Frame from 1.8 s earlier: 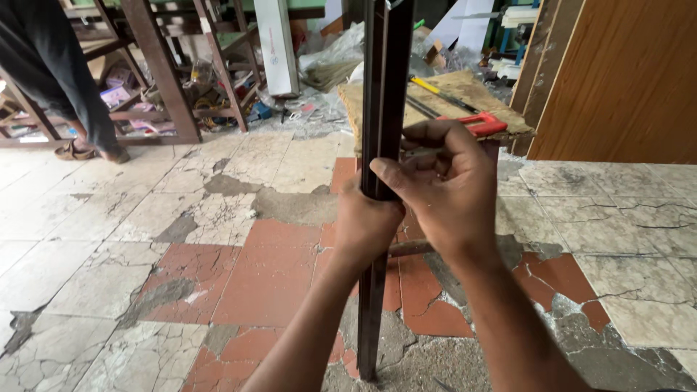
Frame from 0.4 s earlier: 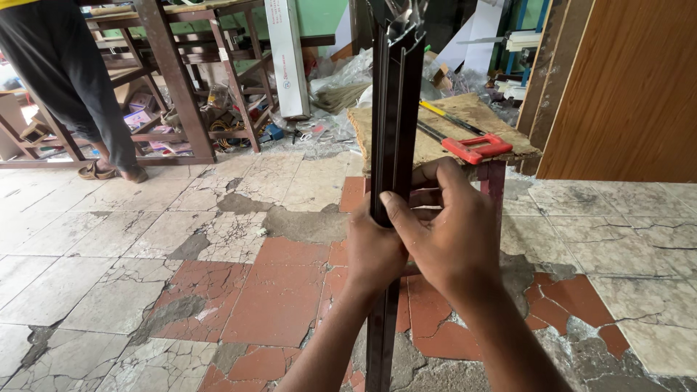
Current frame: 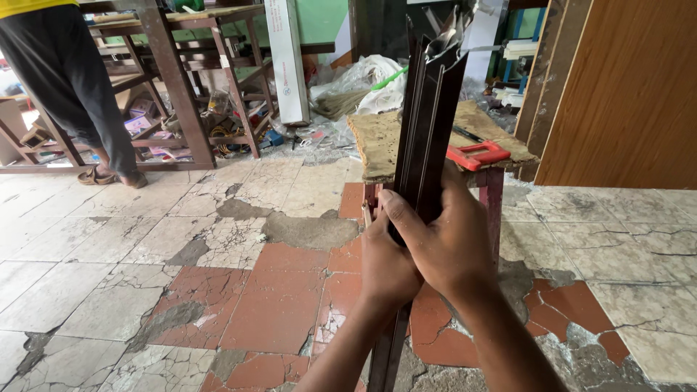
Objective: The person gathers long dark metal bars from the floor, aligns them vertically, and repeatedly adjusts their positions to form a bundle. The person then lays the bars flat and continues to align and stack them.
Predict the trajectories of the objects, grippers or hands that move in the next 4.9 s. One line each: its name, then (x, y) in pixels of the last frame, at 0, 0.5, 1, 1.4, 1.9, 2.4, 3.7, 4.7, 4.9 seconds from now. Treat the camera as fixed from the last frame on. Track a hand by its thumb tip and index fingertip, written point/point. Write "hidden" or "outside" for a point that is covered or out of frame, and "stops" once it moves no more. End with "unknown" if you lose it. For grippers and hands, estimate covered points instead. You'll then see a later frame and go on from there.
bundle of dark brown metal bars: (415, 201) (421, 201) (423, 205) (436, 212) (406, 218) (392, 232) (359, 310) (426, 311) (473, 292)
bundle of dark brown metal bars: hidden hidden hidden hidden hidden hidden (646, 385) outside outside
left hand: (434, 225)/(428, 206) (436, 236)/(423, 208) (448, 247)/(439, 211) (455, 255)/(439, 213) (427, 259)/(418, 233) (415, 263)/(408, 243) (356, 321)/(354, 321) (379, 331)/(387, 302) (438, 343)/(454, 306)
right hand: (386, 194)/(400, 165) (394, 196)/(405, 171) (389, 199)/(417, 168) (399, 198)/(409, 203) (389, 218)/(400, 187) (393, 210)/(405, 193) (392, 353)/(398, 354) outside outside

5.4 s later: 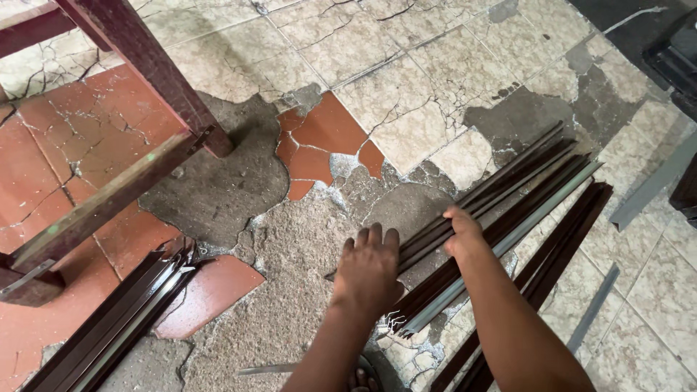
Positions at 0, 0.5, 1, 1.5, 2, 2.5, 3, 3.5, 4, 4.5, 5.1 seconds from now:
bundle of dark brown metal bars: (463, 209) (441, 206) hidden hidden hidden hidden hidden hidden hidden hidden hidden
left hand: (383, 274)/(385, 234) (327, 282)/(320, 262) outside unknown
right hand: (446, 212)/(446, 212) (436, 198)/(429, 197) unknown

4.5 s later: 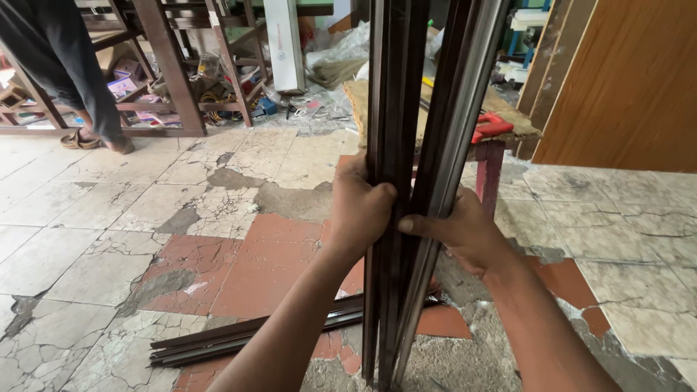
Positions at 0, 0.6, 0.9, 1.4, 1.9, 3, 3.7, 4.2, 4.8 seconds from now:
left hand: (388, 187)/(403, 162) (387, 197)/(401, 160) (396, 198)/(404, 170) (378, 184)/(381, 165) (380, 187)/(389, 171) (358, 191)/(369, 184) (373, 188)/(377, 166) (366, 186)/(378, 169) (377, 191)/(379, 181)
right hand: (403, 222)/(398, 185) (375, 242)/(374, 213) (378, 246)/(372, 218) (384, 233)/(383, 218) (390, 231)/(386, 215) (396, 231)/(387, 202) (394, 228)/(391, 206) (401, 226)/(396, 207) (402, 227)/(400, 210)

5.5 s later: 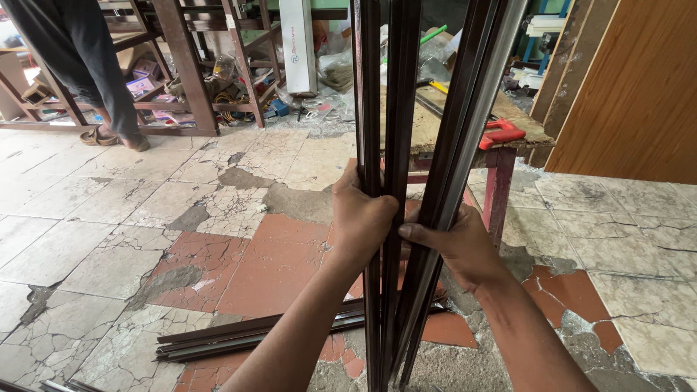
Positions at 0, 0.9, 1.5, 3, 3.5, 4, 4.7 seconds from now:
left hand: (389, 198)/(388, 184) (383, 195)/(381, 171) (378, 193)/(378, 169) (381, 194)/(382, 168) (379, 197)/(381, 171) (384, 197)/(383, 164) (404, 234)/(426, 218)
right hand: (408, 231)/(407, 224) (422, 217)/(412, 210) (421, 217)/(409, 207) (409, 215)/(394, 207) (409, 217)/(412, 208) (404, 221)/(405, 206) (368, 288)/(381, 235)

